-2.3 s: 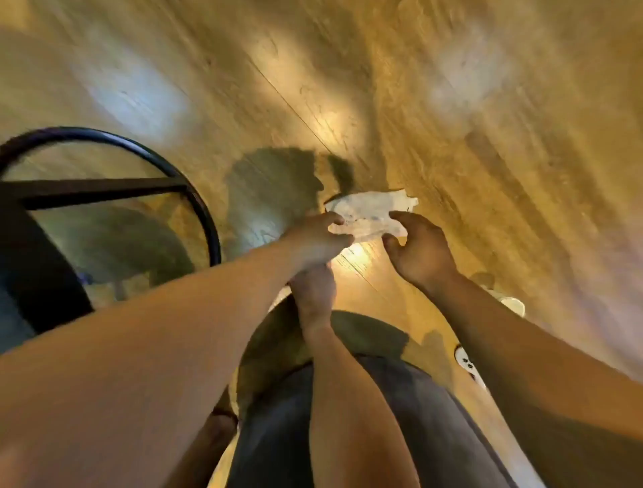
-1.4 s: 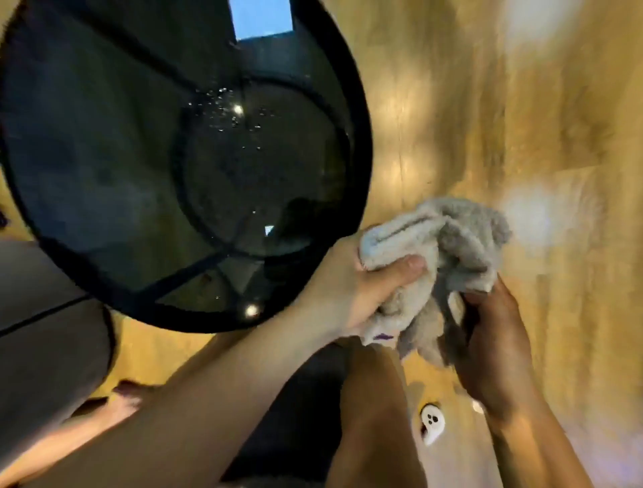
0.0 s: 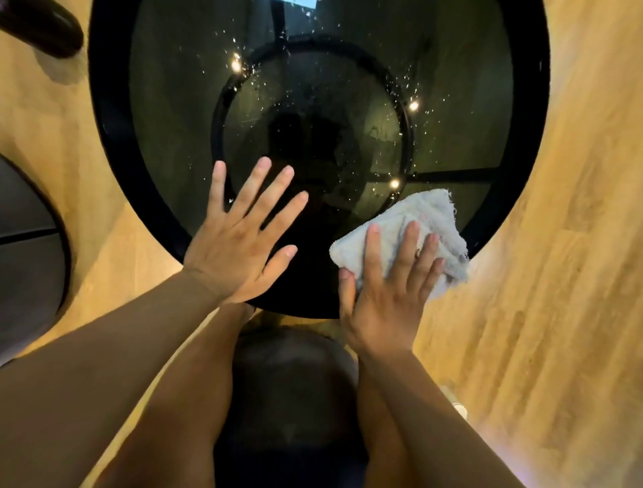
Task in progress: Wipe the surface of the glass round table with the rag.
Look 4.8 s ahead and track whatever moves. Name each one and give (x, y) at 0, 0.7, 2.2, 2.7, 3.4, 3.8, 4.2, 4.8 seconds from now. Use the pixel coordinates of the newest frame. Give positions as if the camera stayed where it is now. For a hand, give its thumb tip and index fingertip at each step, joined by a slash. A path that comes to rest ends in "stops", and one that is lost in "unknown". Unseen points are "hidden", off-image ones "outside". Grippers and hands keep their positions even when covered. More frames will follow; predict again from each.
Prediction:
white cloth rag: (404, 244) (508, 59) (455, 142) (328, 274) (526, 6) (400, 176) (334, 257) (360, 211)
left hand: (289, 243)/(296, 188) (291, 239)/(298, 187) (285, 236)/(272, 182) (292, 276)/(281, 210) (295, 263)/(282, 209) (295, 267)/(279, 210) (258, 313)/(248, 241) (222, 225)/(189, 158)
right hand: (352, 266)/(377, 225) (473, 52)/(496, 16) (442, 169)/(449, 138) (327, 304)/(331, 277) (529, 29)/(549, 6) (380, 204)/(388, 181) (337, 274)/(340, 251) (339, 226)/(354, 205)

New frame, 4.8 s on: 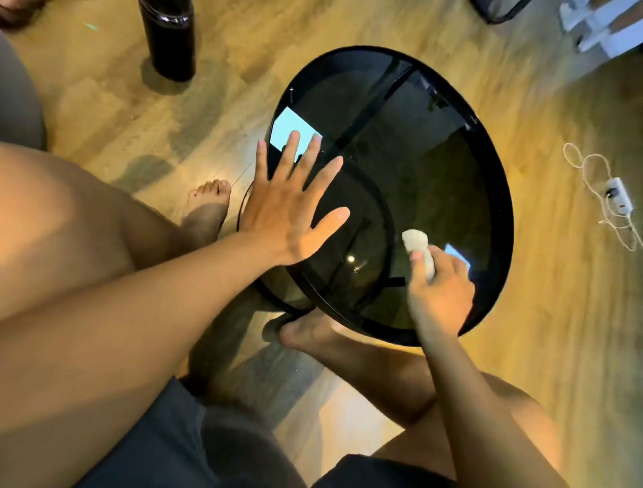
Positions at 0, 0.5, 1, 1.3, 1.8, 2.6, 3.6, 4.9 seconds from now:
white cloth rag: (420, 252) (432, 274) (351, 237) (372, 244) (406, 237) (428, 298) (419, 352) (378, 250)
left hand: (344, 206)/(338, 155) (354, 203)/(348, 158) (345, 191)/(343, 148) (333, 156)/(318, 110) (335, 161)/(318, 127) (330, 157)/(318, 128) (333, 158)/(321, 132) (330, 156)/(321, 127)
right hand: (412, 251)/(416, 246) (436, 283)/(442, 273) (333, 241)/(340, 227) (374, 261)/(377, 246) (388, 245)/(392, 243) (419, 302)/(419, 294) (401, 331)/(394, 322) (386, 240)/(385, 219)

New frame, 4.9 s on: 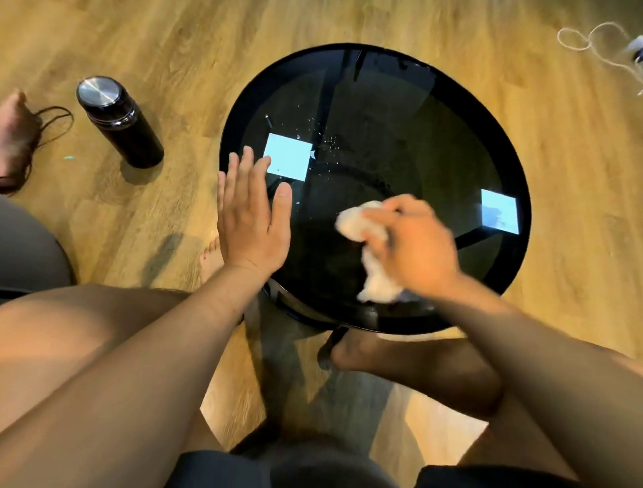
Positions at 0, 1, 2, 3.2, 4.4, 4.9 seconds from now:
white cloth rag: (372, 247) (413, 219) (348, 281) (335, 369) (403, 340) (414, 346)
left hand: (278, 183)/(265, 158) (278, 186)/(266, 160) (279, 210)/(260, 179) (283, 265)/(253, 228) (279, 260)/(250, 230) (275, 260)/(251, 230)
right hand: (375, 234)/(366, 213) (413, 225)/(399, 198) (330, 297)/(336, 270) (294, 391)/(294, 359) (445, 295)/(435, 292) (431, 307)/(430, 302)

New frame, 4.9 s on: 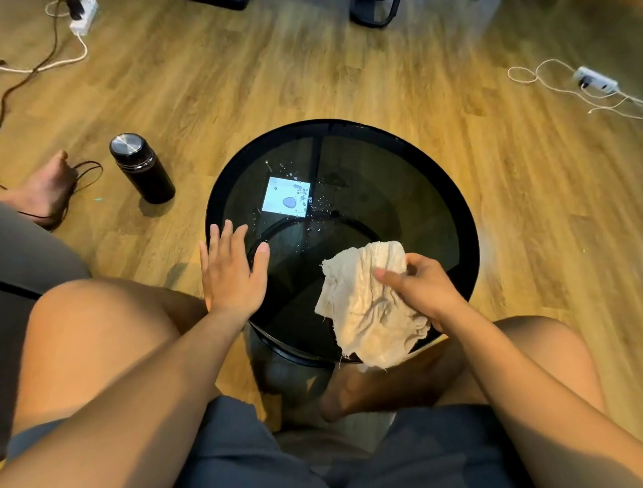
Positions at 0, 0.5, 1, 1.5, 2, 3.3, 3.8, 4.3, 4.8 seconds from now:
white cloth rag: (370, 302) (389, 272) (428, 189) (401, 233) (295, 292) (426, 251) (328, 292) (333, 307) (461, 281)
left hand: (258, 242)/(240, 225) (257, 243)/(238, 222) (260, 245)/(242, 222) (258, 241)/(237, 217) (190, 229)/(201, 227) (219, 222)/(200, 213) (224, 222)/(201, 213) stops
right hand: (377, 268)/(380, 268) (354, 281)/(374, 245) (405, 192)/(413, 171) (381, 255)/(381, 231) (270, 331)/(254, 296) (407, 266)/(414, 251) (335, 326)/(336, 312) (296, 337)/(305, 331) (443, 290)/(451, 286)

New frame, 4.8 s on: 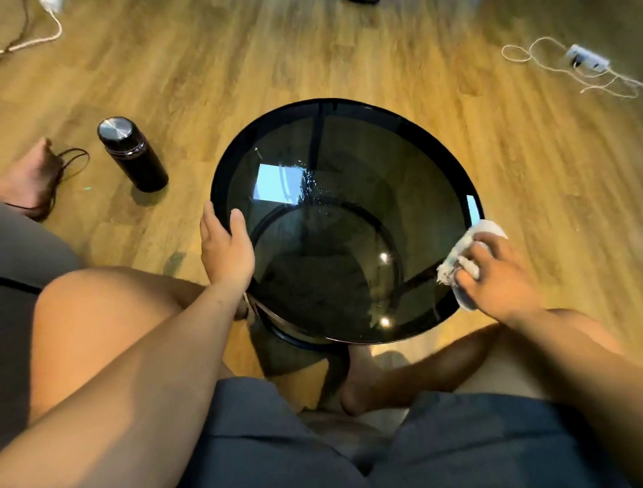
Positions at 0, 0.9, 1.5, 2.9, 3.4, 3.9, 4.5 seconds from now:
white cloth rag: (470, 260) (450, 228) (354, 242) (296, 257) (391, 198) (435, 216) (324, 243)
left hand: (231, 211)/(204, 199) (223, 210)/(203, 197) (224, 211)/(206, 199) (221, 210)/(206, 199) (254, 210)/(232, 189) (275, 218)/(255, 192) (265, 215)/(251, 192)
right hand: (454, 269)/(459, 265) (441, 241)/(443, 239) (351, 273)/(331, 232) (268, 297)/(256, 250) (354, 205)/(347, 194) (423, 231)/(419, 201) (321, 272)/(306, 243)

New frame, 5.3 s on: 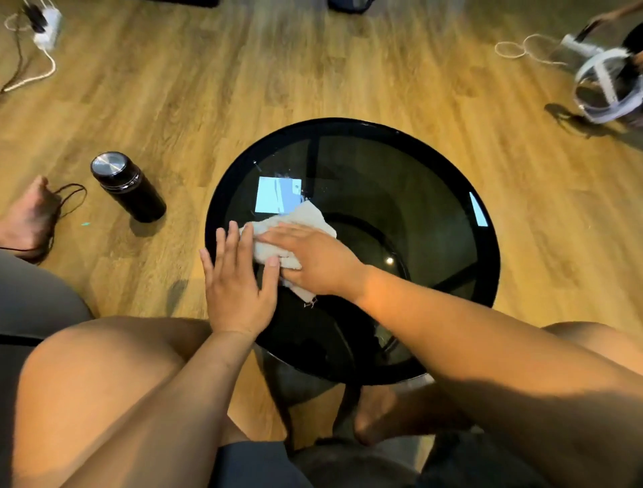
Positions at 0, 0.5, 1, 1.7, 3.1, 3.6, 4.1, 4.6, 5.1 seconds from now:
white cloth rag: (293, 241) (474, 227) (351, 331) (298, 244) (467, 250) (327, 356) (462, 267) (404, 293) (312, 247)
left hand: (265, 256)/(244, 226) (280, 256)/(255, 225) (272, 253)/(250, 223) (257, 251)/(237, 225) (261, 253)/(241, 227) (265, 252)/(244, 227) (285, 264)/(263, 235) (291, 270)/(268, 240) (297, 270)/(272, 241)
right hand: (278, 262)/(265, 232) (461, 232)/(464, 205) (326, 367)/(314, 320) (240, 262)/(235, 236) (447, 275)/(452, 244) (322, 410)/(306, 370) (473, 248)/(464, 243) (437, 294)/(432, 265) (309, 268)/(295, 241)

